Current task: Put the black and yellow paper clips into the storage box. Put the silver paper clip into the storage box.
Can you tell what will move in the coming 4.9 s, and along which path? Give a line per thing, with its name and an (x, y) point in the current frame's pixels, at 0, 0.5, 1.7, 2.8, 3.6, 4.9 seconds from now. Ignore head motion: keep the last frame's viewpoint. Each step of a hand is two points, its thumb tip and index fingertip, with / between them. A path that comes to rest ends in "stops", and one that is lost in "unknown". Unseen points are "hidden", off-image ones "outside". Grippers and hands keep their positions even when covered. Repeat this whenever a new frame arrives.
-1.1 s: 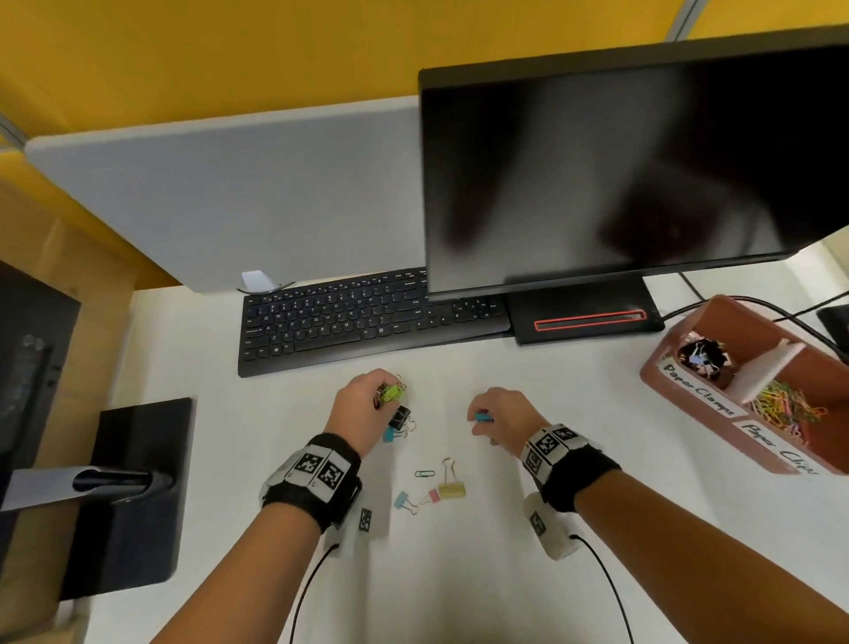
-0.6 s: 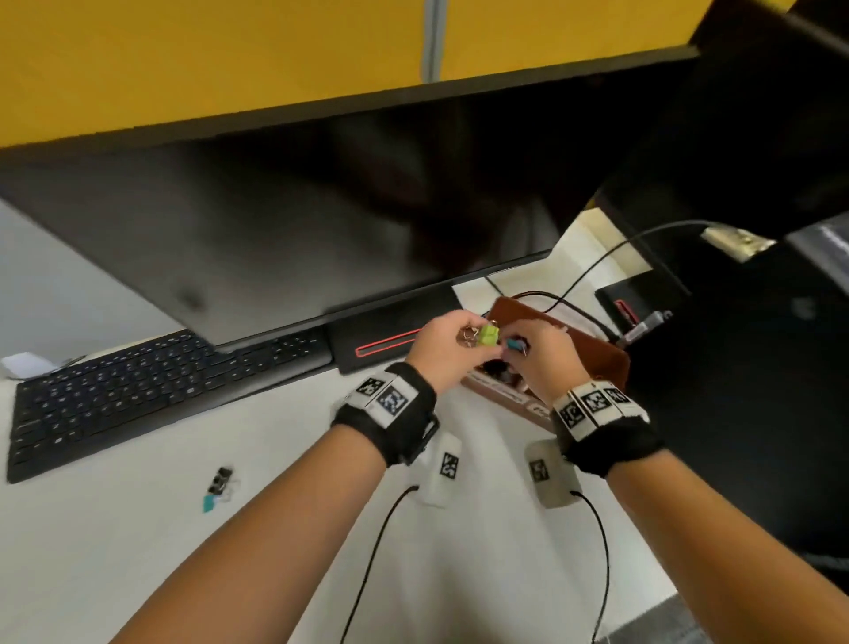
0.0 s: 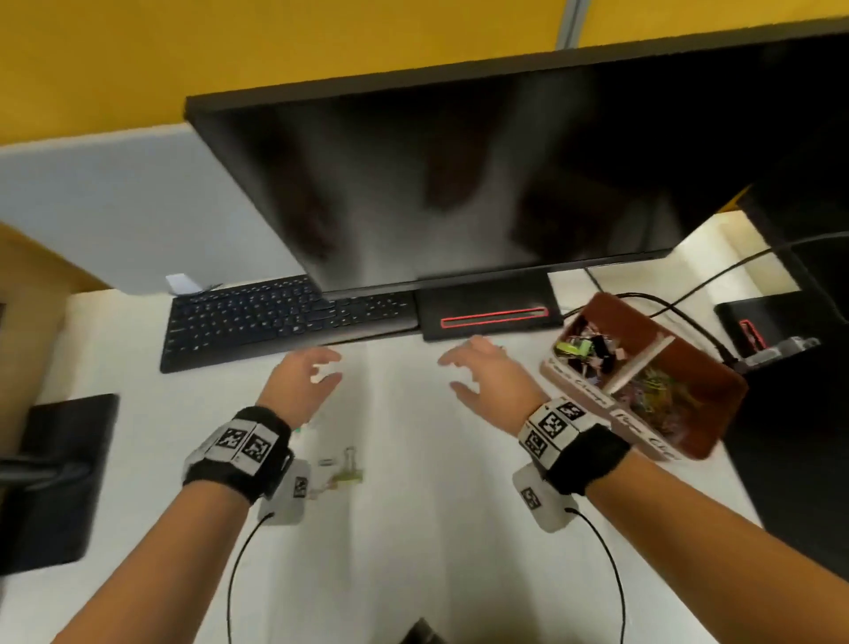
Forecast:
black binder clip: (308, 412) (309, 413) (262, 453) (456, 378) hidden hidden
yellow binder clip: (349, 474) (349, 466) (368, 484) (524, 392) (591, 331) (591, 331)
left hand: (339, 376)/(341, 361) (308, 422)/(320, 406) (282, 452)/(284, 450) (484, 400)/(481, 391) (316, 385)/(288, 366) (406, 422)/(380, 387)
right hand: (455, 383)/(440, 360) (345, 480)/(338, 461) (355, 490)/(349, 486) (512, 399)/(505, 392) (441, 398)/(430, 380) (511, 396)/(507, 395)

